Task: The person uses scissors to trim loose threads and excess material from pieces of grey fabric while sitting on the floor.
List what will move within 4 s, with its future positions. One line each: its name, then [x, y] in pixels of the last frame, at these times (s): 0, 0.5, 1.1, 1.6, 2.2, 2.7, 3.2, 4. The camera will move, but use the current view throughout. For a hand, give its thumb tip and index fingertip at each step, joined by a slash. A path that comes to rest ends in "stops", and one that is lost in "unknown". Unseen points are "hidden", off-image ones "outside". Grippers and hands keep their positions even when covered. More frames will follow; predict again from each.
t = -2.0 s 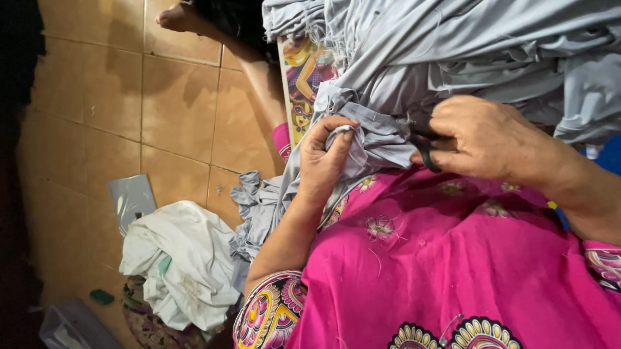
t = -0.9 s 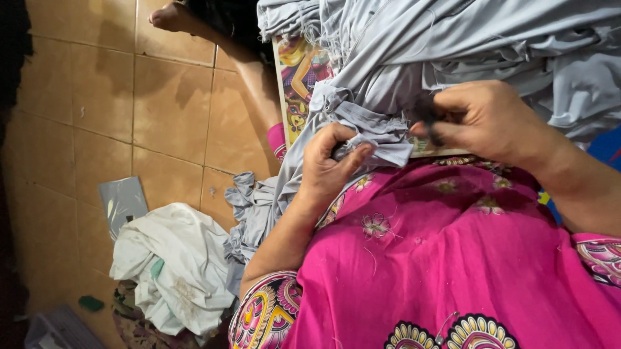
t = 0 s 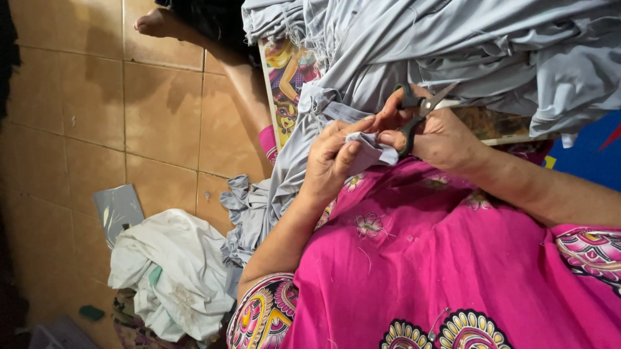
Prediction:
black-handled scissors: [417, 114] [408, 124] [400, 141] [395, 147] [391, 148] [394, 144] [381, 153] [379, 165]
grey fabric garment: [349, 134] [348, 131] [340, 145] [334, 149] [340, 148] [312, 165] [327, 156] [315, 155]
left hand: [360, 141]/[370, 119] [378, 164]/[359, 143] [322, 140]/[332, 146] [316, 150]/[328, 161] [344, 162]/[342, 161] [276, 201]/[282, 198] [330, 177]/[333, 178] [330, 178]/[330, 179]
right hand: [377, 137]/[380, 114] [376, 136]/[382, 118] [386, 157]/[386, 144] [410, 158]/[431, 147] [412, 158]/[430, 150] [398, 160]/[425, 150] [389, 163]/[411, 151] [397, 169]/[415, 157]

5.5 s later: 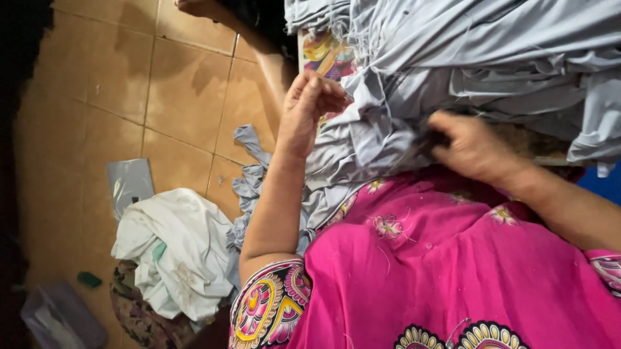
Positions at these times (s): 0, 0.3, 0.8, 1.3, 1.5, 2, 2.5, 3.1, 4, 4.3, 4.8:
black-handled scissors: [429, 141] [514, 101] [528, 114] [517, 105] [479, 123] [444, 141] [442, 128] [431, 157] [444, 131] [423, 153] [436, 142]
grey fabric garment: [359, 150] [393, 138] [430, 131] [396, 137] [399, 146] [393, 151] [388, 141] [385, 130] [387, 130] [382, 130] [382, 126]
left hand: [322, 79]/[330, 91] [354, 105]/[351, 80] [414, 153]/[423, 122] [393, 120]/[404, 123] [393, 131]/[405, 133] [388, 122]/[384, 65] [374, 125]/[385, 117] [406, 138]/[404, 144] [412, 136]/[403, 137] [419, 142]/[408, 138] [415, 144]/[420, 140]
right hand: [436, 150]/[427, 134] [489, 114]/[504, 104] [490, 118]/[510, 109] [473, 118]/[492, 100] [446, 138]/[457, 117] [433, 156]/[432, 130] [429, 147]/[430, 118] [424, 157]/[435, 129] [436, 147]/[444, 118] [429, 145]/[430, 130] [448, 136]/[442, 118]

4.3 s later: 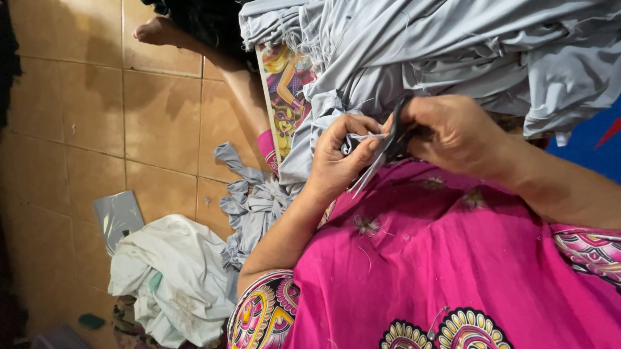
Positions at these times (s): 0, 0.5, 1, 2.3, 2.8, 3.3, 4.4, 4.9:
black-handled scissors: [387, 150] [397, 138] [397, 133] [397, 138] [399, 128] [396, 129] [389, 170] [386, 163]
left hand: [381, 140]/[371, 138] [379, 143]/[384, 138] [339, 122]/[340, 125] [378, 148]/[371, 120] [346, 134]/[336, 134] [344, 136]/[337, 137] [342, 134]/[315, 148] [368, 152]/[322, 152]
right hand: [392, 142]/[389, 128] [407, 131]/[397, 115] [418, 146]/[443, 134] [380, 149]/[384, 128] [415, 141]/[428, 131] [421, 140]/[439, 124] [397, 175]/[396, 164] [405, 163]/[421, 147]

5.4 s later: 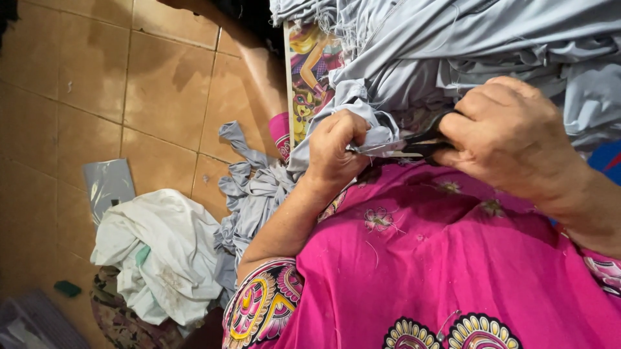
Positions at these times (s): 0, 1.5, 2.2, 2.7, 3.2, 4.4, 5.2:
black-handled scissors: [412, 145] [490, 66] [361, 163] [375, 139] [386, 154] [427, 129] [405, 135]
grey fabric garment: [361, 131] [362, 128] [306, 154] [331, 134] [331, 133] [358, 133] [349, 131]
left hand: [384, 141]/[357, 142] [375, 139]/[356, 132] [237, 165]/[226, 163] [376, 158]/[366, 151] [380, 169]/[376, 141] [370, 137]/[367, 135] [366, 136]/[362, 130]
right hand: [438, 148]/[464, 136] [438, 86]/[446, 77] [380, 166]/[369, 148] [375, 156]/[371, 131] [385, 160]/[380, 140] [410, 145]/[413, 121] [426, 146]/[451, 136]

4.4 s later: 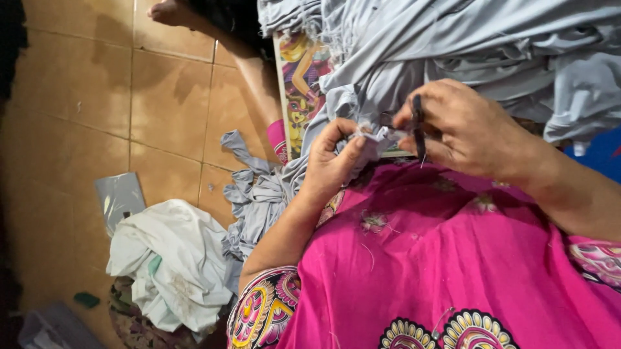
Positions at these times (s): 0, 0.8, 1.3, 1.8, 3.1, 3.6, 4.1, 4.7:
black-handled scissors: [418, 128] [399, 134] [395, 139] [455, 83] [480, 92] [438, 91] [420, 126] [395, 116]
grey fabric garment: [349, 136] [340, 135] [336, 136] [266, 195] [258, 186] stops
grey fabric garment: [427, 48] [427, 48] [427, 48] [427, 48] [393, 94] [391, 89] [391, 92] [385, 89]
left hand: [363, 139]/[360, 137] [359, 138]/[355, 132] [361, 144]/[356, 138] [200, 160]/[181, 147] [333, 117]/[334, 116] [329, 118]/[329, 117] [358, 129]/[343, 84] [380, 141]/[383, 137]
right hand: [402, 145]/[404, 121] [421, 144]/[445, 133] [409, 145]/[430, 140] [441, 109]/[438, 114] [411, 124]/[426, 89] [409, 122]/[417, 94] [406, 133]/[408, 112] [403, 128]/[400, 110]

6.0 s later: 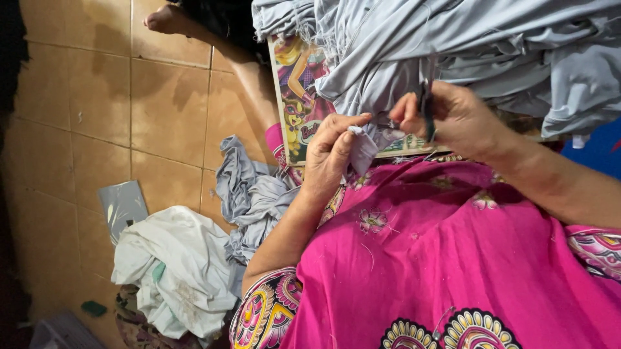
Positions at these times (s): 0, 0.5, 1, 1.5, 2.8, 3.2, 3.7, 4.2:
black-handled scissors: [426, 102] [407, 123] [408, 128] [394, 145] [374, 175] [498, 75] outside [580, 16]
grey fabric garment: [374, 97] [379, 97] [372, 102] [376, 90] [459, 88] [462, 107] [468, 104] [425, 117]
left hand: [351, 133]/[364, 119] [373, 148]/[360, 122] [345, 143]/[351, 144] [353, 149]/[358, 147] [356, 129]/[361, 103] [393, 135]/[396, 117] [362, 90]/[372, 85] [325, 119]/[321, 98]
right hand: [400, 128]/[407, 120] [382, 141]/[387, 120] [391, 149]/[387, 129] [413, 152]/[430, 139] [396, 162]/[376, 147] [506, 76]/[516, 63] [597, 7]/outside [517, 51]/[500, 49]

